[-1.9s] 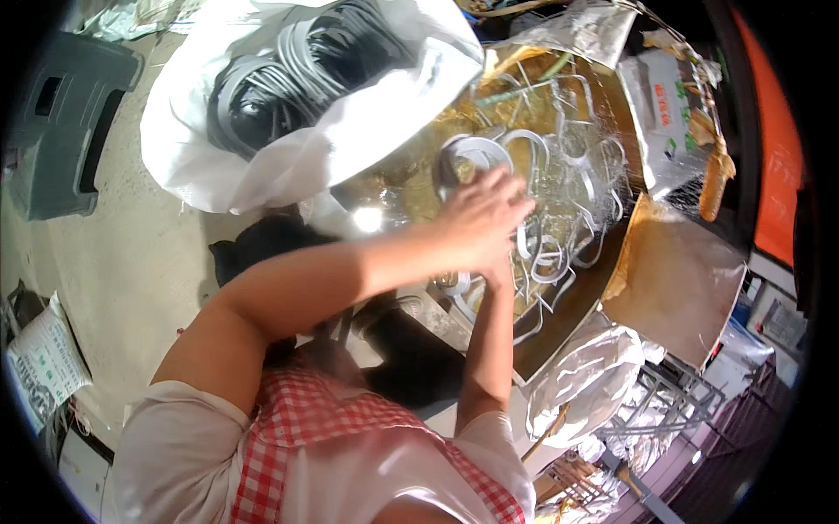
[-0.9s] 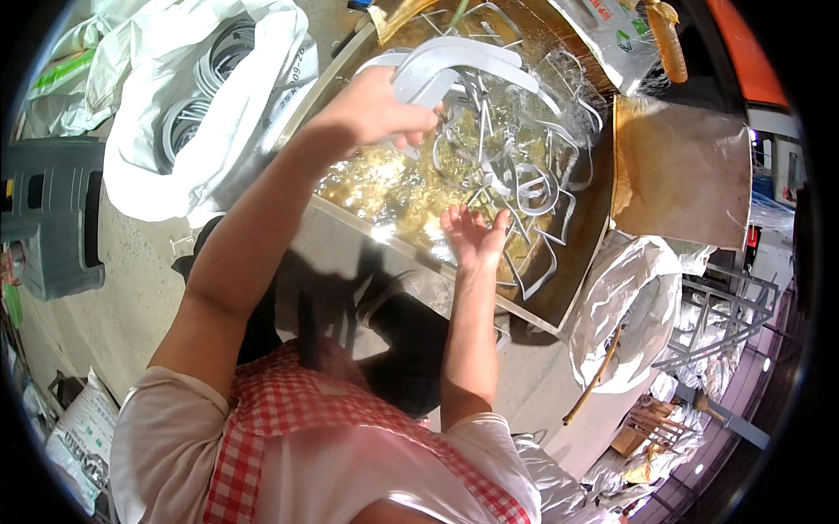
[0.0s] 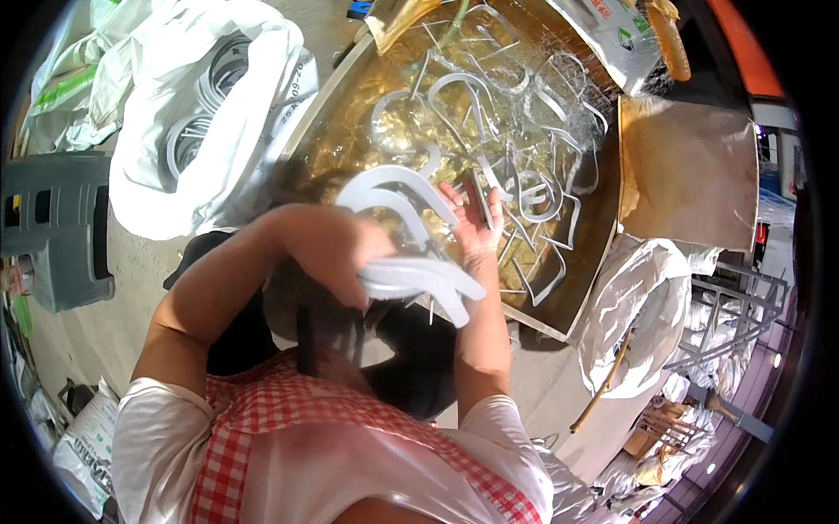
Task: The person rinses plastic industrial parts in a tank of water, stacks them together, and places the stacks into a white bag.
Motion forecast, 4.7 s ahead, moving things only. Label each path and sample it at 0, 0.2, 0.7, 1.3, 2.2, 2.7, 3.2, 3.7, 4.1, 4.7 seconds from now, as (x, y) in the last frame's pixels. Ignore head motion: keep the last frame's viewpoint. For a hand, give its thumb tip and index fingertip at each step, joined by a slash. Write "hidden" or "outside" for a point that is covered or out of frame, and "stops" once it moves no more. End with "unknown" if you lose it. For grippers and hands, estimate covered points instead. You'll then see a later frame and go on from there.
stack of gray U-shaped plastic handles: (404, 246) (398, 259) (377, 187) (381, 171) (430, 126) (418, 101) (438, 133) (368, 108) (414, 137) (367, 147)
left hand: (362, 301)/(366, 276) (354, 321)/(362, 305) (311, 254)/(323, 216) (351, 147)/(346, 159) (405, 165)/(401, 164) (418, 167)/(407, 151) (384, 177)/(397, 141) (370, 119)/(373, 106) (385, 117)/(408, 122) (324, 79)/(411, 131)
right hand: (499, 189)/(468, 179) (491, 187)/(458, 169) (529, 198)/(516, 170) (531, 193)/(526, 187) (549, 200)/(539, 208) (525, 203)/(518, 194) (456, 209)/(451, 197) (528, 171)/(521, 169) (433, 203)/(432, 186) (400, 227)/(402, 202)

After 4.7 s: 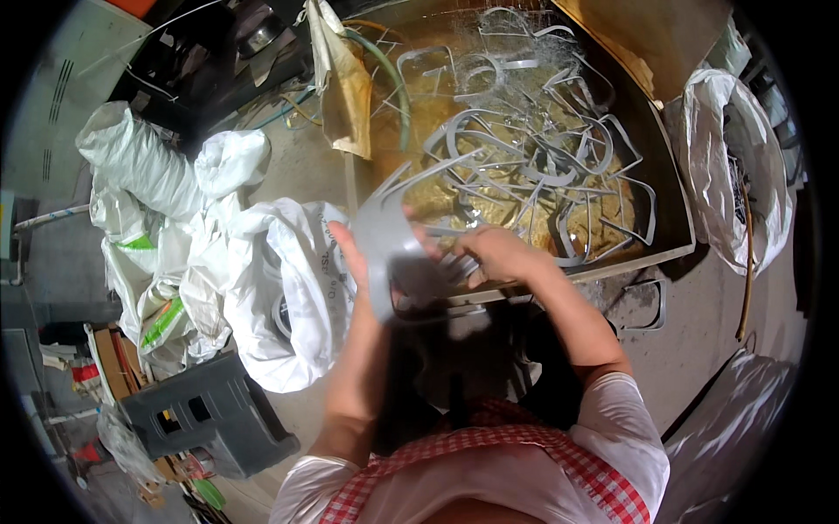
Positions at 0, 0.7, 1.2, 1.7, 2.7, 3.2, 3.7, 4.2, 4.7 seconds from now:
stack of gray U-shaped plastic handles: (400, 242) (454, 272) (459, 261) (470, 194) (385, 165) (403, 159) (421, 170) (450, 172) (185, 294)
left hand: (330, 227)/(411, 213) (451, 296)/(500, 269) (414, 253)/(436, 225) (455, 257)/(396, 182) (393, 208)/(388, 192) (382, 207)/(388, 201) (421, 225)/(414, 214) (407, 266)/(340, 216) (199, 332)/(188, 322)
right hand: (476, 275)/(465, 255) (459, 225)/(447, 200) (466, 209)/(455, 190) (502, 176)/(510, 150) (525, 208)/(448, 204) (495, 208)/(499, 207) (743, 137)/(767, 130) (493, 190)/(491, 167) (327, 337)/(285, 319)

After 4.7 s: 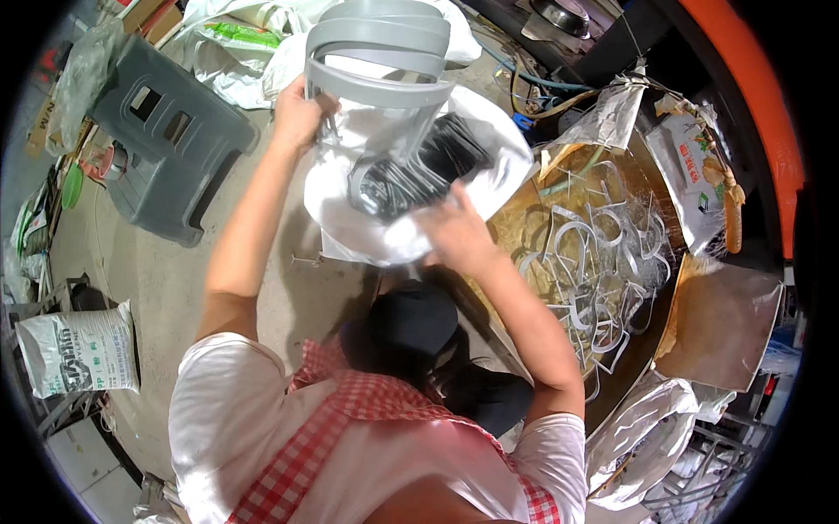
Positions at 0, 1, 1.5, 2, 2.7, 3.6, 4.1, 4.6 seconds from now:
stack of gray U-shaped plastic handles: (378, 65) (401, 201) (391, 191) (420, 188) stops
stack of gray U-shaped plastic handles: hidden hidden hidden hidden (540, 318) (547, 275) (571, 266) (574, 264)
left hand: (337, 98)/(340, 79) (421, 188)/(422, 184) (411, 190)/(429, 178) (538, 305)/(558, 291) (527, 338)/(541, 326) (522, 310)/(529, 292) (554, 272)/(554, 263) (553, 292)/(557, 267)
right hand: (427, 244)/(422, 196) (448, 272)/(445, 251) (497, 308)/(502, 294) (521, 333)/(529, 332) (537, 329)/(540, 333) (572, 276)/(565, 272) (547, 353)/(554, 361) (537, 346)/(536, 339)

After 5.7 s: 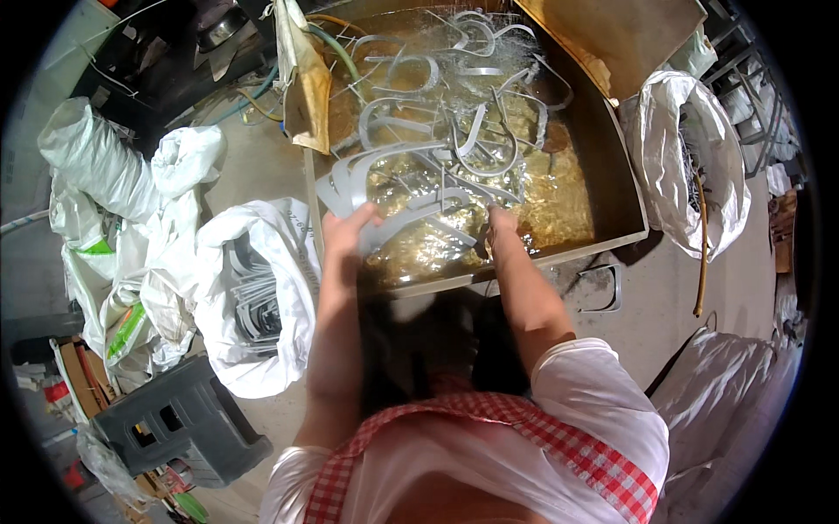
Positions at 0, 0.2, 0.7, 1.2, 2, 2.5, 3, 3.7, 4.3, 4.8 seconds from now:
stack of gray U-shaped plastic handles: (387, 194) (387, 188) (396, 188) (384, 188) (374, 229) (381, 220) (360, 228) (425, 256) (422, 219) (404, 173)
left hand: (369, 205)/(369, 202) (364, 199)/(362, 195) (352, 198)/(353, 193) (352, 218)/(352, 204) (422, 239)/(416, 231) (343, 194)/(379, 180) (329, 197)/(375, 196) (447, 283)/(465, 258) (337, 193)/(345, 177) (387, 210)/(346, 172)
right hand: (490, 205)/(494, 212) (494, 198)/(499, 211) (502, 200)/(492, 199) (473, 180)/(469, 184) (486, 154)/(495, 154) (426, 258)/(421, 253) (429, 243)/(420, 209) (418, 209)/(401, 196) (440, 173)/(435, 158) (445, 165)/(448, 146)

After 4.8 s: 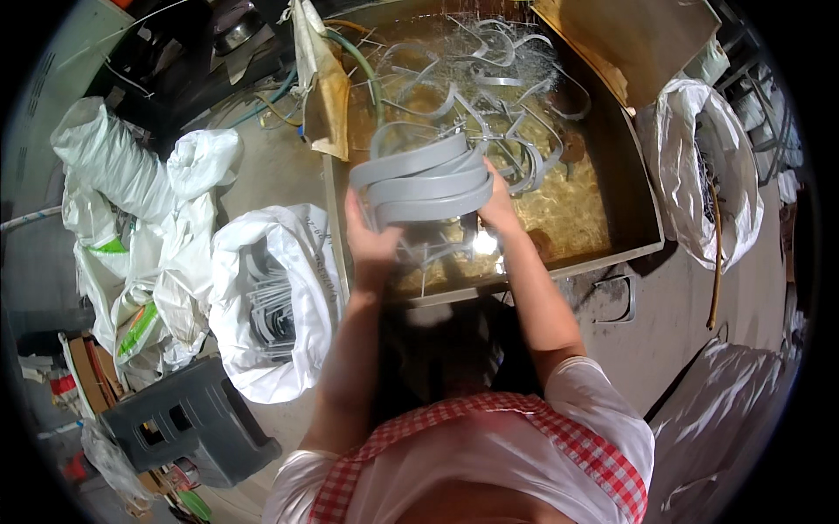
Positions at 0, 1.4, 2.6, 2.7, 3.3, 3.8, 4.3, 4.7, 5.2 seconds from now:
stack of gray U-shaped plastic handles: (422, 183) (364, 179) (380, 185) (402, 178) (391, 180) (460, 196) (418, 180) (358, 187) (443, 184)
left hand: (406, 220)/(364, 181) (377, 222)/(372, 208) (371, 216)/(376, 218) (403, 213)/(408, 216) (379, 220)/(379, 207) (446, 244)/(448, 216) (409, 224)/(403, 213) (360, 207)/(371, 214) (418, 221)/(427, 218)
right hand: (464, 176)/(466, 156) (520, 154)/(507, 163) (746, 184)/(739, 182) (723, 155)/(763, 157) (469, 193)/(454, 204) (438, 211)/(428, 209) (448, 225)/(446, 206) (444, 224)/(447, 218) (476, 181)/(474, 176)

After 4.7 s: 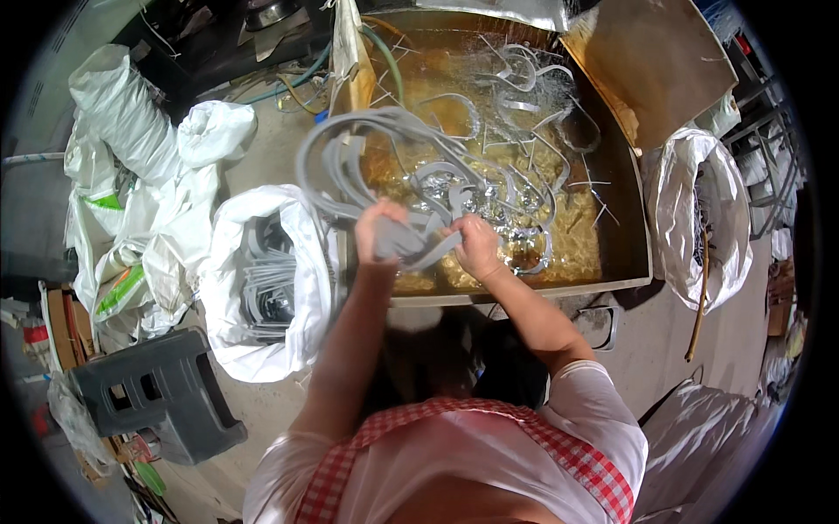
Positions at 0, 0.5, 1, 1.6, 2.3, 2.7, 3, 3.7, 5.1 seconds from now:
stack of gray U-shaped plastic handles: (378, 181) (457, 192) (455, 191) (458, 187) (480, 187) (414, 165) (299, 198) (215, 231) (259, 302)
left hand: (378, 200)/(387, 208) (431, 222)/(440, 221) (421, 217)/(424, 211) (426, 220)/(431, 206) (438, 223)/(434, 220) (378, 216)/(370, 199) (280, 256)/(219, 216) (220, 340)/(229, 320) (516, 326)/(521, 298)
right hand: (452, 230)/(456, 225) (487, 194)/(486, 190) (533, 189)/(516, 193) (512, 202)/(500, 202) (549, 177)/(515, 176) (513, 172)/(473, 137) (362, 217)/(362, 197) (254, 233)/(246, 217) (483, 278)/(484, 267)

